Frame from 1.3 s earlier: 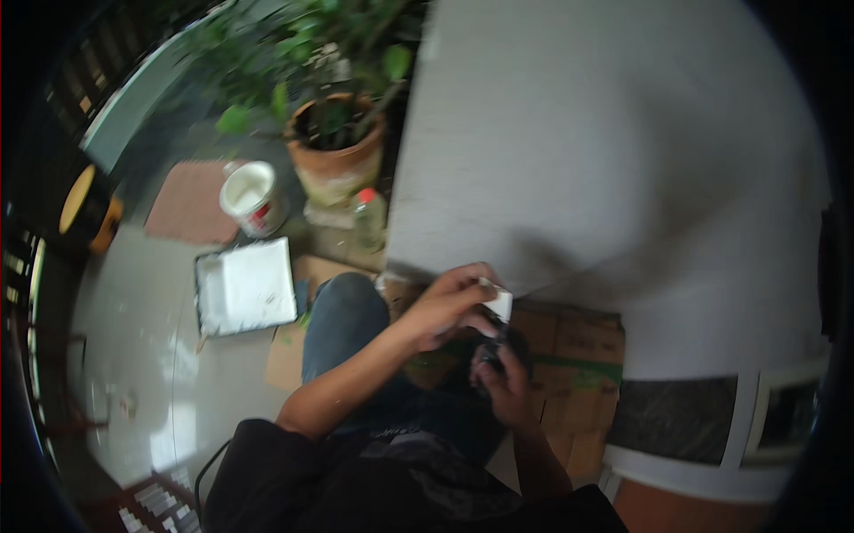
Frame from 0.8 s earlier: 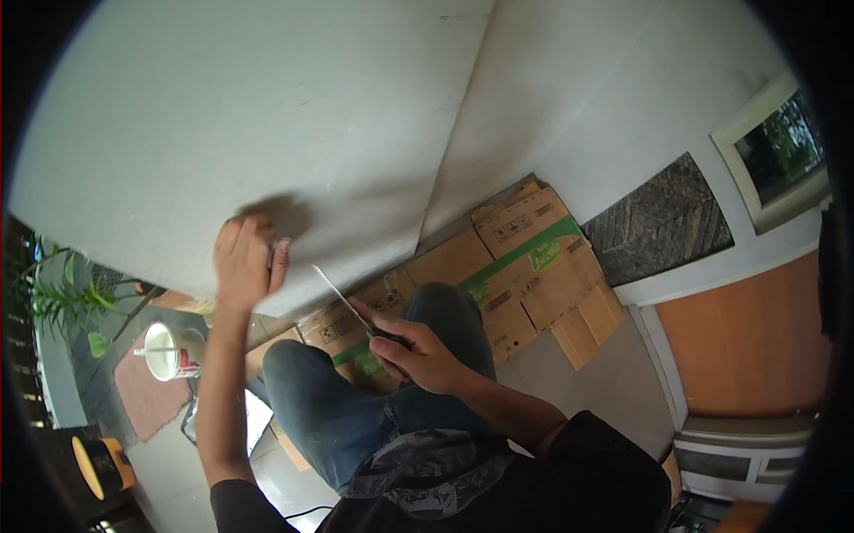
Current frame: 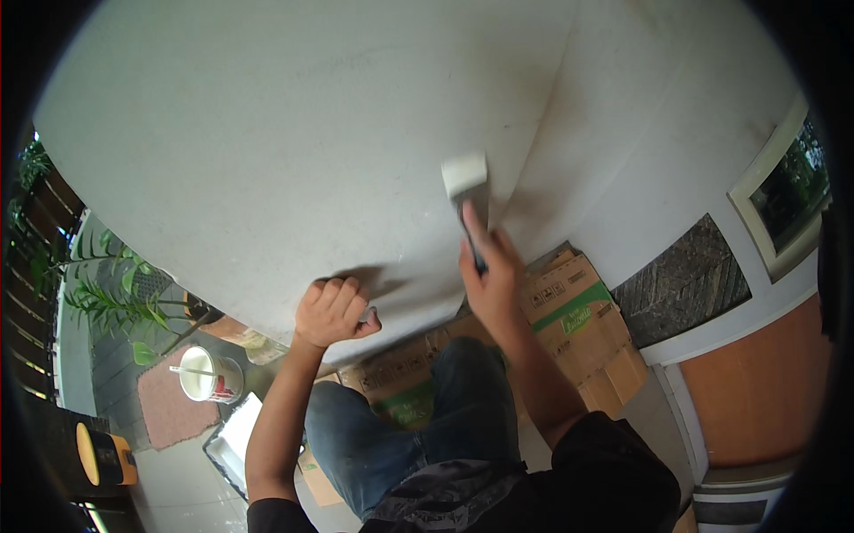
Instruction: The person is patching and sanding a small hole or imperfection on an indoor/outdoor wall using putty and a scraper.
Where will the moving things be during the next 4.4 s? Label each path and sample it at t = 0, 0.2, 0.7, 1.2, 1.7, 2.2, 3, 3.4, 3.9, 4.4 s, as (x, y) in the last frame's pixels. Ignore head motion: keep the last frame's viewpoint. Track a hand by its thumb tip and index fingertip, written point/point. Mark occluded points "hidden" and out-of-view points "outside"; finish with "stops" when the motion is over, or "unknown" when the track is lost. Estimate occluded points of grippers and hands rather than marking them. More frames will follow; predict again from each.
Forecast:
putty knife with white-coated blade: (470, 204) (464, 221) (447, 260) (445, 243) (448, 250) (451, 246) (457, 246) (479, 15) (446, 272) (397, 332)
left hand: (369, 306)/(362, 289) (369, 307)/(362, 288) (370, 311)/(361, 293) (366, 308)/(355, 288) (366, 307)/(355, 287) (367, 309)/(358, 288) (378, 312)/(363, 294) (365, 284)/(371, 242) unknown
right hand: (466, 245)/(468, 208) (458, 261)/(460, 226) (447, 293)/(444, 262) (444, 277)/(440, 245) (446, 280)/(442, 244) (449, 275)/(444, 243) (460, 275)/(454, 245) (476, 105)/(481, 29) (437, 310)/(453, 273) (407, 359)/(411, 334)

